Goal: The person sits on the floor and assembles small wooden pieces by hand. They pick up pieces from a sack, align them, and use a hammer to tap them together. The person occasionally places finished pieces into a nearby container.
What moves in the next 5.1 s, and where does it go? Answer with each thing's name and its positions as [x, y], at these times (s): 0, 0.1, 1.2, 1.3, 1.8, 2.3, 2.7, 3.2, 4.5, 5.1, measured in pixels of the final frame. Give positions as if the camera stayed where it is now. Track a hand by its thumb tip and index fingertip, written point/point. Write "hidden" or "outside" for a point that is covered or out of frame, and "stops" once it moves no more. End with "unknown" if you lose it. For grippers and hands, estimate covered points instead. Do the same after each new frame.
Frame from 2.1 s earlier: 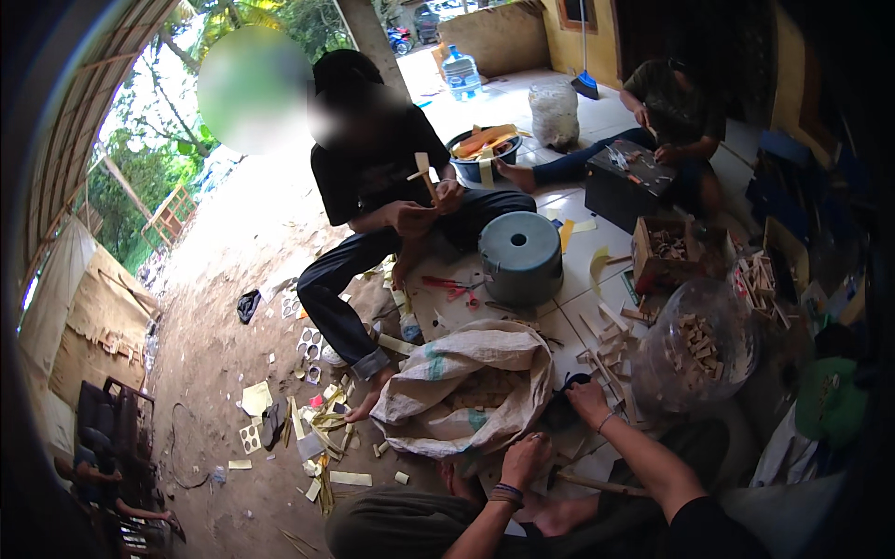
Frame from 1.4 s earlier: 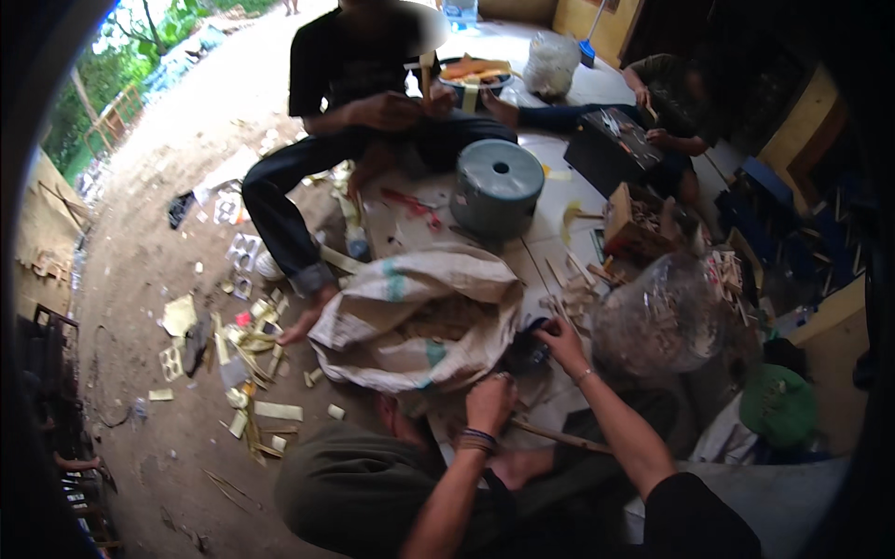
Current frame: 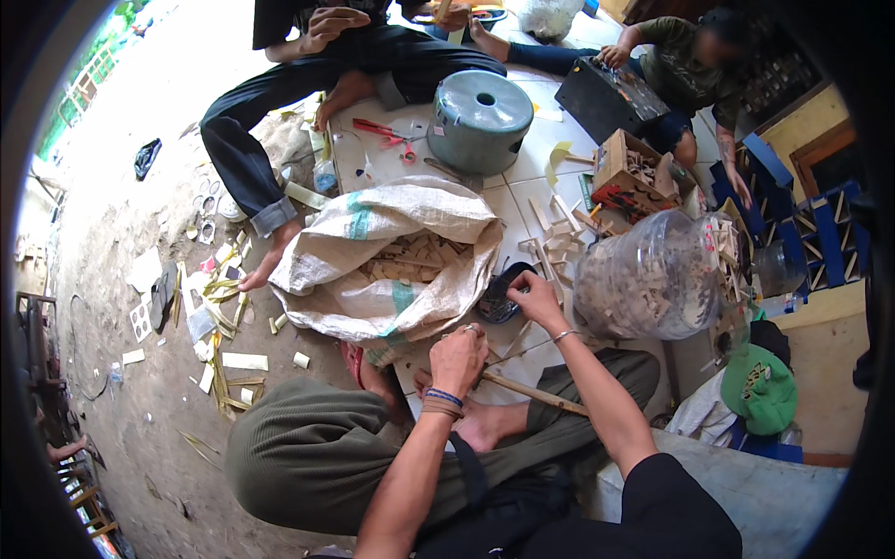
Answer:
small metal nail: hidden [509, 298] [494, 333] [490, 335] [487, 334] [485, 334] hidden hidden hidden hidden
right hand: [507, 292]/[514, 285] [513, 295]/[517, 291] [502, 337]/[497, 330] [499, 338]/[494, 330] [497, 337]/[496, 329] [496, 334]/[496, 328] [498, 338]/[493, 329] [500, 342]/[488, 329] [495, 339]/[494, 330] [479, 333]/[482, 328]

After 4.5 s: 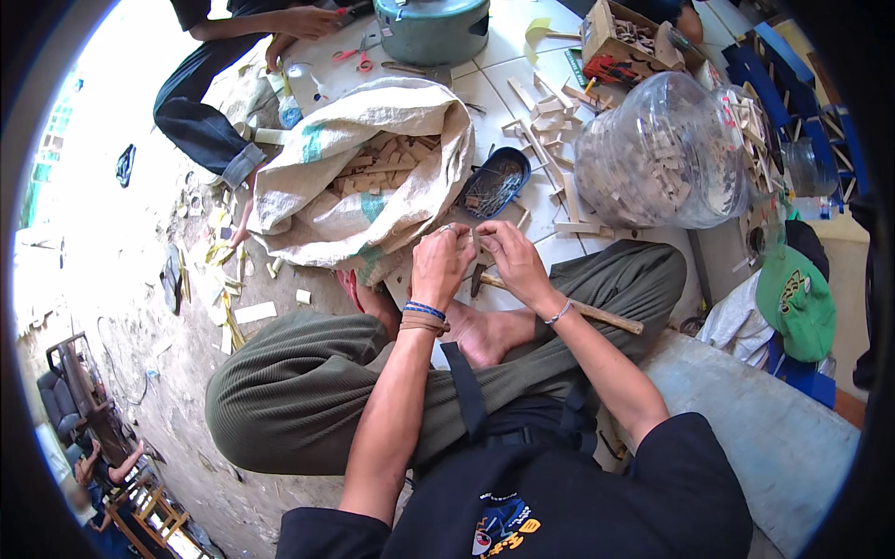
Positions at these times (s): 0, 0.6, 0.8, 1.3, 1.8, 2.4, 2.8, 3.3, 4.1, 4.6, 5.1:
small wooden piece: [473, 238] [457, 236] [461, 236] [454, 246] [464, 239] [460, 236] hidden hidden hidden [465, 230] [469, 231]
right hand: [485, 238]/[483, 228] [468, 233]/[473, 228] [471, 229]/[478, 224] [485, 239]/[483, 234] [480, 231]/[478, 227] stops

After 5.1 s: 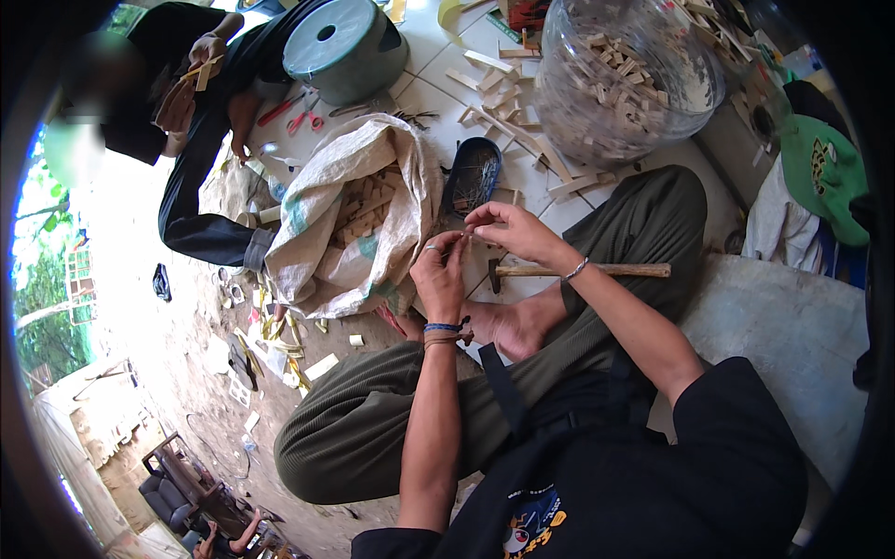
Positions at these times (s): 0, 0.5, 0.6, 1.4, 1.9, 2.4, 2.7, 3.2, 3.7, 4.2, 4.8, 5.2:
left hand: [462, 239]/[457, 234] [455, 242]/[451, 237] [454, 243]/[451, 238] [449, 240]/[445, 234] stops
right hand: [472, 231]/[468, 225] [464, 255]/[467, 238] [462, 253]/[466, 238] [464, 250]/[466, 242] [463, 250]/[467, 242] [459, 249]/[462, 242] [459, 249]/[463, 243] [456, 251]/[461, 245] [454, 253]/[461, 243] [457, 252]/[462, 243] [463, 249]/[463, 240] [464, 249]/[465, 240]

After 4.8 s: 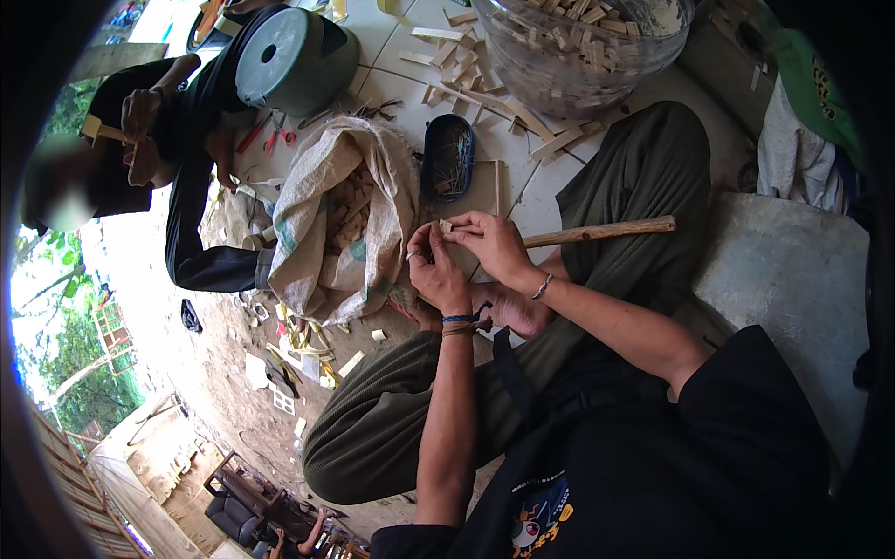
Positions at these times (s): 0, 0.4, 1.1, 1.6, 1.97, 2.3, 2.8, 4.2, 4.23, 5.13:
left hand: [433, 227]/[435, 227] [434, 227]/[436, 228] [435, 225]/[436, 226] [436, 225]/[437, 226] [439, 226]/[438, 226] [439, 227]/[437, 226] [441, 228]/[437, 222] [439, 229]/[423, 219] stops

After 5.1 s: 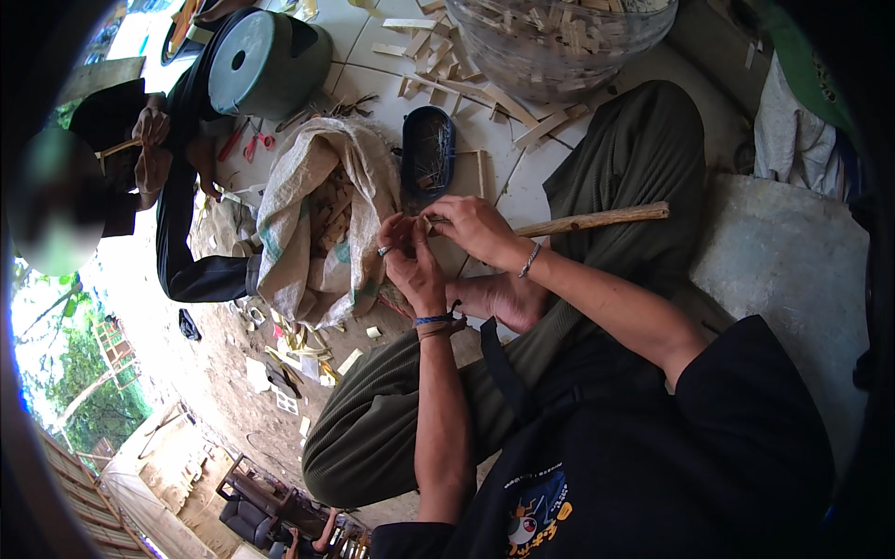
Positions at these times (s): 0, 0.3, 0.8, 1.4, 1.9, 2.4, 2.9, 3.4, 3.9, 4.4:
left hand: [420, 223]/[401, 216] [419, 222]/[402, 214] [418, 222]/[405, 212] [418, 222]/[403, 212] [417, 222]/[412, 217] [418, 224]/[413, 218] [417, 224]/[410, 216] [421, 223]/[417, 219] [431, 220]/[417, 212] [426, 219]/[421, 211]

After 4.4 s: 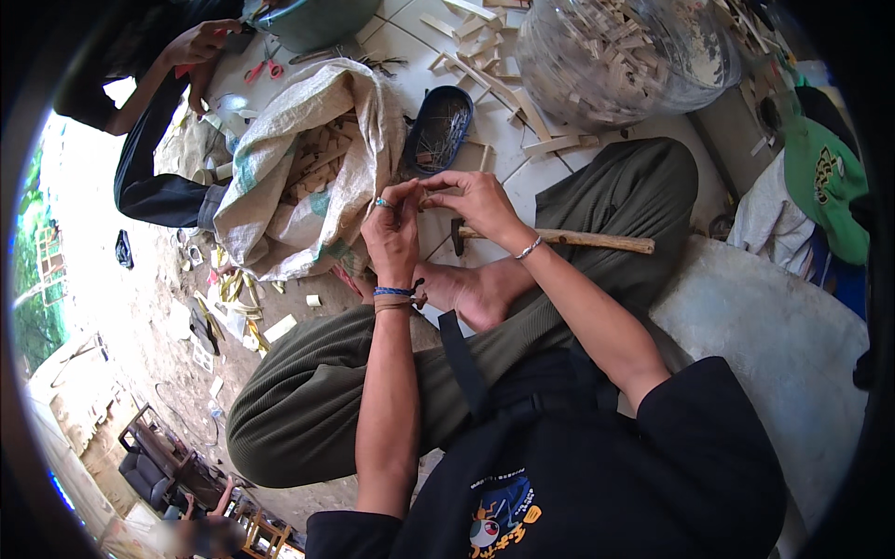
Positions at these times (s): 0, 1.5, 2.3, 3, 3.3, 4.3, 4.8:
hammer with wooden handle: [552, 236] [477, 208] [490, 208] [507, 206] [502, 210] [501, 203] [457, 192]
right hand: [431, 199]/[424, 183] [516, 233]/[488, 194] [523, 233]/[493, 197] [527, 234]/[501, 193] [524, 237]/[500, 198] [513, 226]/[498, 182] [432, 209]/[428, 185]

